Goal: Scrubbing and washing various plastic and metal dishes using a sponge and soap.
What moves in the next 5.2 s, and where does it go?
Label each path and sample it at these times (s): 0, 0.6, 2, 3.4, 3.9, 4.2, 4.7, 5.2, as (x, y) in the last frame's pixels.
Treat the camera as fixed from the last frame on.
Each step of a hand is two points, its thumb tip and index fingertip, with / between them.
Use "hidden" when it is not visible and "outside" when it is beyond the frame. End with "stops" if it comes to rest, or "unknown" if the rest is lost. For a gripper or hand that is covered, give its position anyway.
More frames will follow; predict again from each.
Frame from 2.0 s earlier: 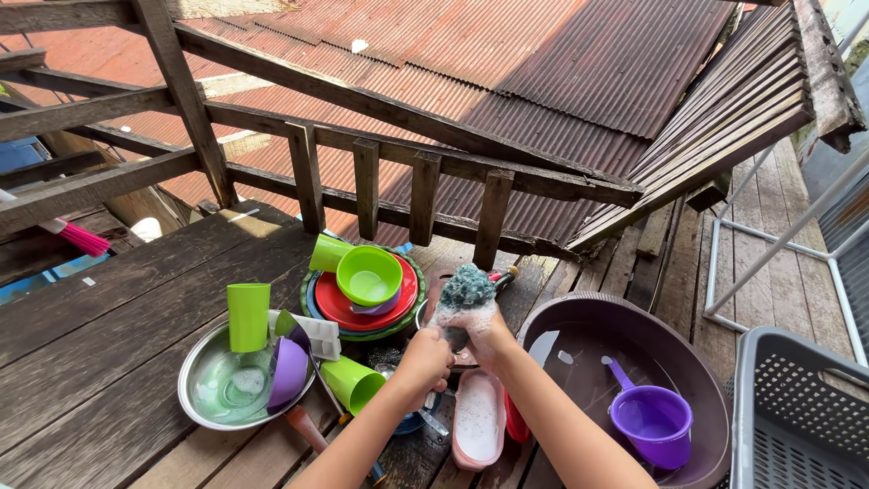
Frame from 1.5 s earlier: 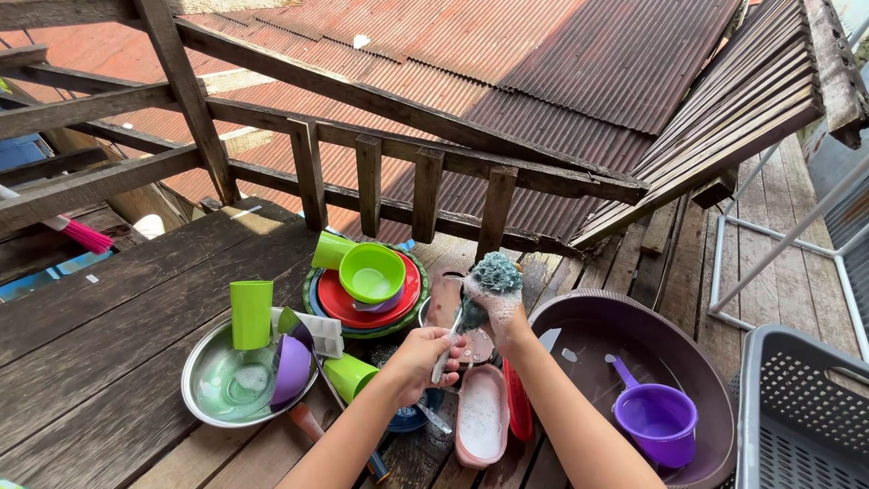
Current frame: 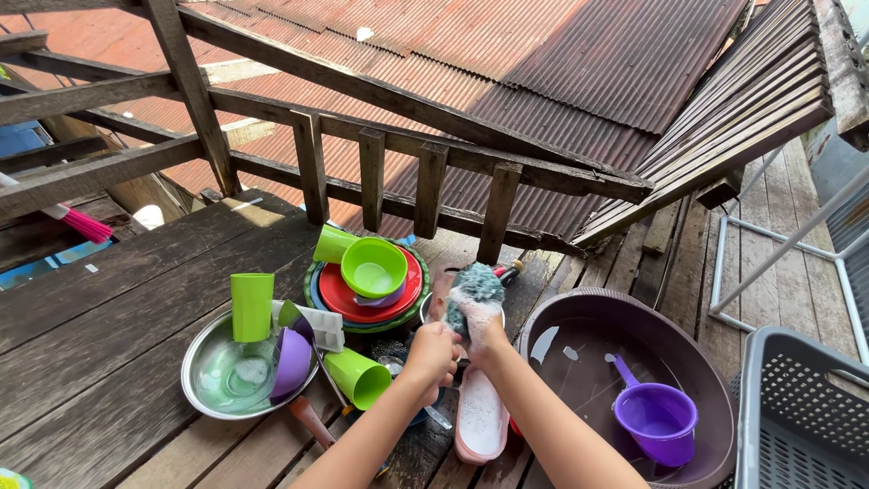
teal soapy scrubbing sponge: (475, 289) (497, 273) (469, 269) (458, 283) (462, 300) (472, 281) (470, 293) (500, 290)
metal spoon: hidden (458, 317) (455, 282) hidden hidden (439, 329) (448, 328) (458, 326)
left hand: (448, 331)/(462, 336) (455, 329)/(466, 340) (434, 266)/(441, 274) (432, 330)/(438, 331) (440, 345)/(439, 354) (442, 345)/(448, 351) (441, 344)/(448, 347) (454, 336)/(466, 342)
right hand: (459, 286)/(467, 281) (474, 274)/(480, 266) (448, 283)/(451, 270) (434, 291)/(437, 281) (441, 317)/(439, 314) (448, 300)/(452, 284) (449, 304)/(453, 284) (490, 280)/(486, 275)

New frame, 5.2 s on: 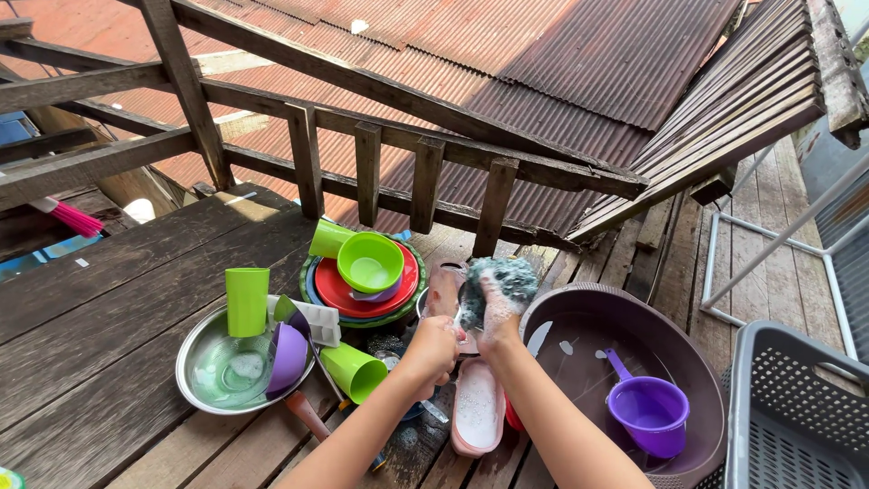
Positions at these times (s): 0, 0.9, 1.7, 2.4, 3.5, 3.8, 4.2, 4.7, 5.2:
teal soapy scrubbing sponge: (498, 285) (482, 279) (488, 272) (470, 275) (464, 279) (440, 295) (427, 309) (434, 304) (453, 271)
metal spoon: (456, 321) (451, 278) (451, 271) (446, 309) (459, 290) (433, 302) (400, 284) (394, 266) hidden
left hand: (452, 331)/(465, 336) (449, 302)/(456, 311) (451, 299)/(462, 294) (444, 319)/(456, 324) (429, 296)/(438, 302) (422, 280)/(430, 275) (380, 261)/(386, 257) (391, 265)/(399, 267) (425, 292)/(426, 291)
right hand: (488, 275)/(484, 270) (475, 272)/(456, 272) (467, 277)/(463, 289) (480, 262)/(475, 251) (456, 278)/(451, 265) (428, 305)/(422, 292) (417, 316)/(405, 304) (424, 306)/(415, 293) (472, 252)/(443, 254)

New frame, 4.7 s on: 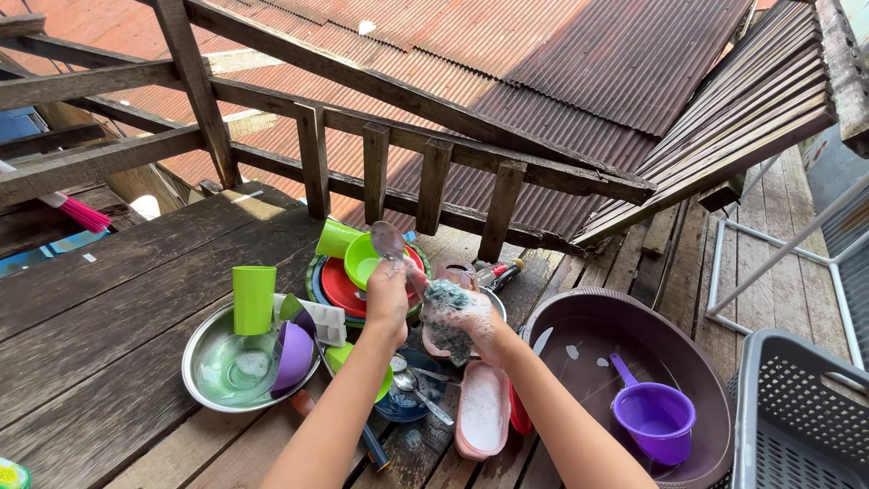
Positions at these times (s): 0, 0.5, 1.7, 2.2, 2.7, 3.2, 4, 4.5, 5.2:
teal soapy scrubbing sponge: (447, 306) (466, 274) (476, 263) (499, 255) (493, 265) (505, 274) (502, 273) (503, 271) (511, 264)
metal spoon: (406, 268) hidden (455, 301) (462, 296) (463, 310) (457, 284) (471, 310) (471, 309) (486, 253)
left hand: (403, 266)/(412, 268) (437, 294)/(438, 293) (446, 314)/(453, 309) (454, 309)/(458, 312) (457, 327)/(458, 331) (440, 290)/(442, 306) (461, 322)/(460, 322) (469, 316)/(471, 320) (481, 291)/(490, 288)
right hand: (436, 307)/(427, 295) (486, 255)/(457, 256) (461, 275)/(480, 236) (480, 256)/(500, 241) (476, 272)/(496, 243) (527, 247)/(504, 249) (492, 260)/(490, 267) (493, 251)/(492, 259) (504, 263)/(495, 266)

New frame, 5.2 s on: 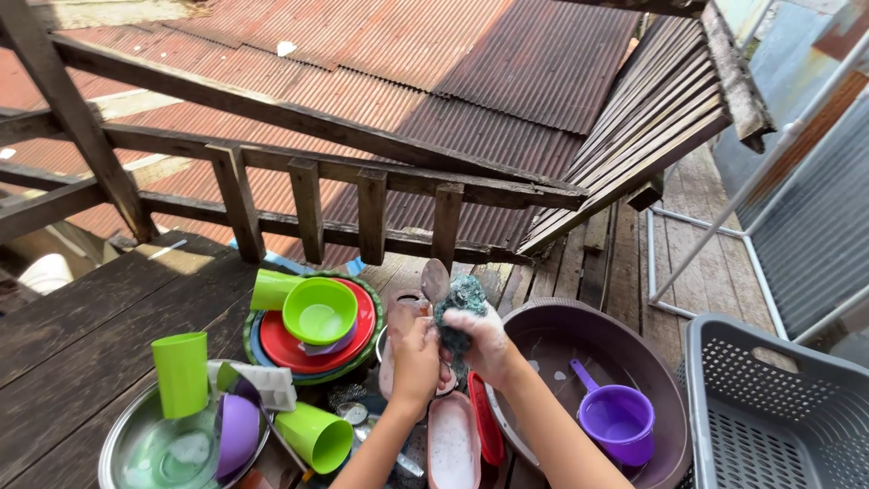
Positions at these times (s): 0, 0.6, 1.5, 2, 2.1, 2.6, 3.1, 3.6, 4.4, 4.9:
teal soapy scrubbing sponge: (463, 304) (516, 295) (694, 359) (783, 428) (783, 438) (775, 470) (763, 423) (613, 350) (392, 440) (385, 445)
metal spoon: (436, 302) (489, 282) (697, 343) (791, 403) (795, 409) (728, 431) (749, 438) stops
left hand: (436, 333)/(444, 327) (485, 345)/(484, 312) (650, 405)/(659, 403) (733, 457)/(742, 453) (741, 462)/(747, 458) (710, 466)/(712, 463) (727, 446)/(733, 438) (575, 385)/(583, 378) (370, 424)/(373, 421) (343, 419)/(350, 414)
right hand: (455, 306)/(446, 308) (492, 300)/(484, 300) (669, 356)/(673, 354) (755, 412)/(751, 417) (760, 426)/(758, 436) (755, 453)/(752, 453) (734, 419)/(744, 419) (616, 333)/(605, 327) (388, 452)/(394, 441) (387, 448)/(397, 441)

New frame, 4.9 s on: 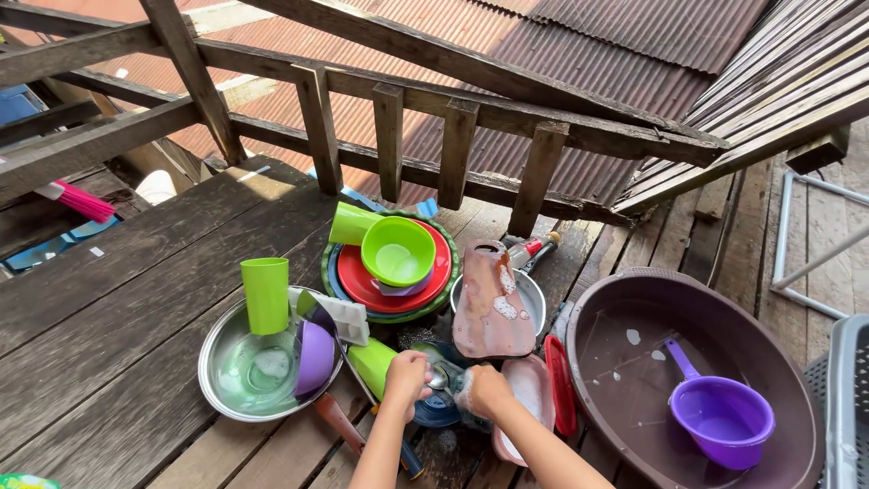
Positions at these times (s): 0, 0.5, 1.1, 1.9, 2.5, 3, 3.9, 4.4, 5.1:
teal soapy scrubbing sponge: (460, 390) (456, 369) (572, 303) (573, 299) (560, 305) (544, 320) (531, 323) (542, 302) (550, 319)
metal spoon: (434, 376) (426, 325) (525, 271) (518, 275) (512, 279) (502, 270) (479, 274) (514, 297) (525, 351)
left hand: (423, 358)/(429, 354) (443, 340)/(450, 348) (516, 286)/(511, 292) (538, 333)/(542, 324) (507, 311)/(513, 312) (505, 310)/(500, 301) (483, 306)/(469, 279) (515, 326)/(524, 335) (525, 364)/(531, 377)
right hand: (462, 393)/(472, 388) (441, 382)/(449, 379) (593, 310)/(575, 268) (585, 292)/(599, 241) (565, 295)/(550, 273) (577, 308)/(560, 293) (558, 287)/(528, 294) (562, 290)/(547, 276) (533, 312)/(529, 296)

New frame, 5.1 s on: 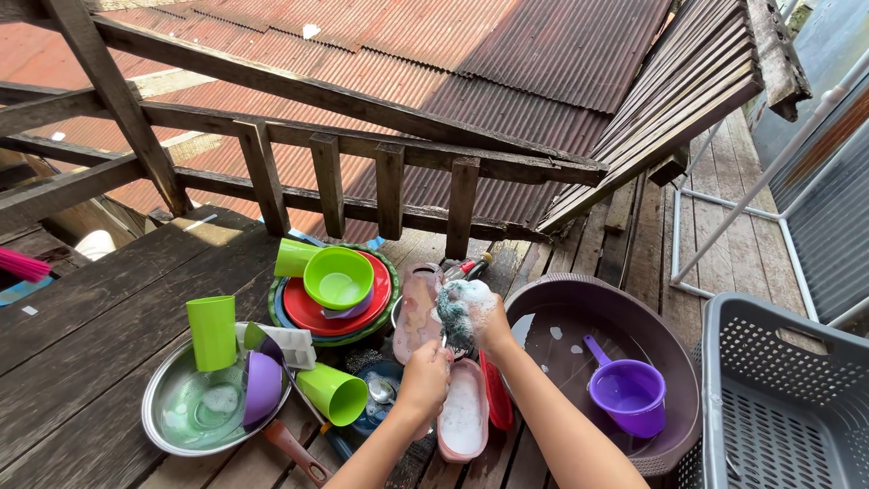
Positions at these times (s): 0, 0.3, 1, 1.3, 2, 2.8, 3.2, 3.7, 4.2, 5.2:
teal soapy scrubbing sponge: (460, 310) (448, 321) (454, 312) (464, 312) (448, 308) (468, 285) (469, 289) (476, 279) (455, 285) (433, 317)
metal spoon: (444, 340) (445, 346) (447, 361) (446, 343) (434, 336) (449, 327) (448, 324) (450, 316) (446, 260) (392, 282)
left hand: (445, 350)/(451, 360) (437, 348)/(444, 354) (444, 350)/(450, 352) (449, 354)/(455, 358) (435, 347)/(444, 348) (450, 340)/(457, 346) (454, 327)/(462, 338) (448, 333)/(457, 346) (444, 313)/(452, 316) (371, 272)/(375, 259)
right hand: (446, 305)/(442, 292) (440, 300)/(435, 300) (458, 282)/(447, 290) (458, 283)/(450, 291) (440, 289)/(441, 287) (460, 273)/(469, 255) (479, 260)/(471, 264) (480, 258)/(471, 260) (446, 263)/(446, 265) (417, 315)/(422, 264)

